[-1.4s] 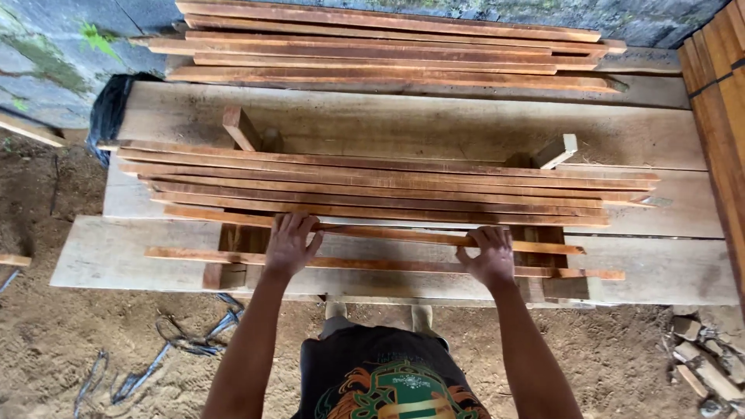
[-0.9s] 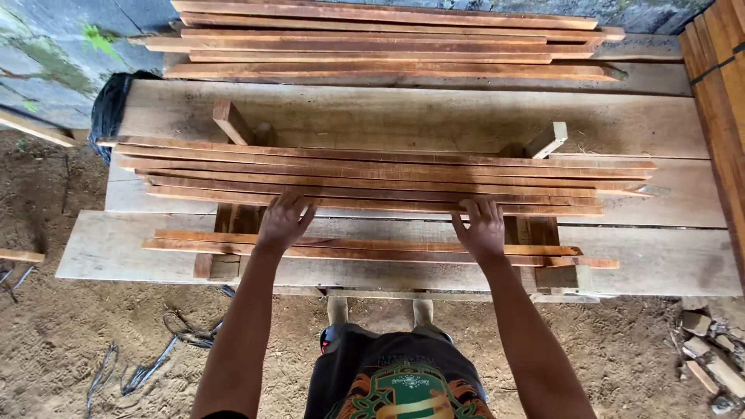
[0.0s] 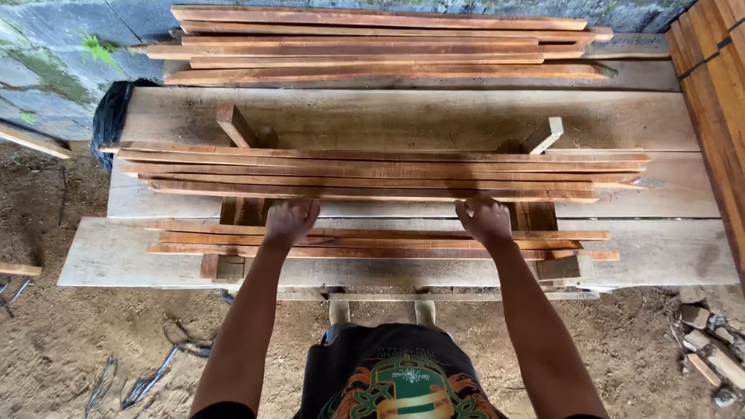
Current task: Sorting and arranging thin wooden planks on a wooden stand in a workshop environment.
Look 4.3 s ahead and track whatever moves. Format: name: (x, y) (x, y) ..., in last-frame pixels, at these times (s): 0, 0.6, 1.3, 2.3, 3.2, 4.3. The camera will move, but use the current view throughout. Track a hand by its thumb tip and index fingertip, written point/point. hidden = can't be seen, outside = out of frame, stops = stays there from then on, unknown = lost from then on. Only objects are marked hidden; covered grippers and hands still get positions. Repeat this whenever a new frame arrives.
thin reddish wooden plank: (374, 193) (375, 206) (374, 224) stops
thin reddish wooden plank: (367, 183) (367, 183) (367, 183) (366, 190) (364, 215) (364, 215)
long pointed wooden plank: (385, 175) (385, 175) (385, 175) (385, 175) (389, 173) (388, 209)
left hand: (318, 205)/(305, 219) (321, 215)/(312, 196) (321, 203)/(313, 216) (328, 200)/(319, 185) (316, 186)/(305, 179) (313, 181)/(308, 181)
right hand: (458, 205)/(467, 211) (456, 217)/(467, 202) (459, 210)/(463, 211) (455, 201)/(463, 187) (462, 192)/(475, 173) (464, 186)/(473, 177)

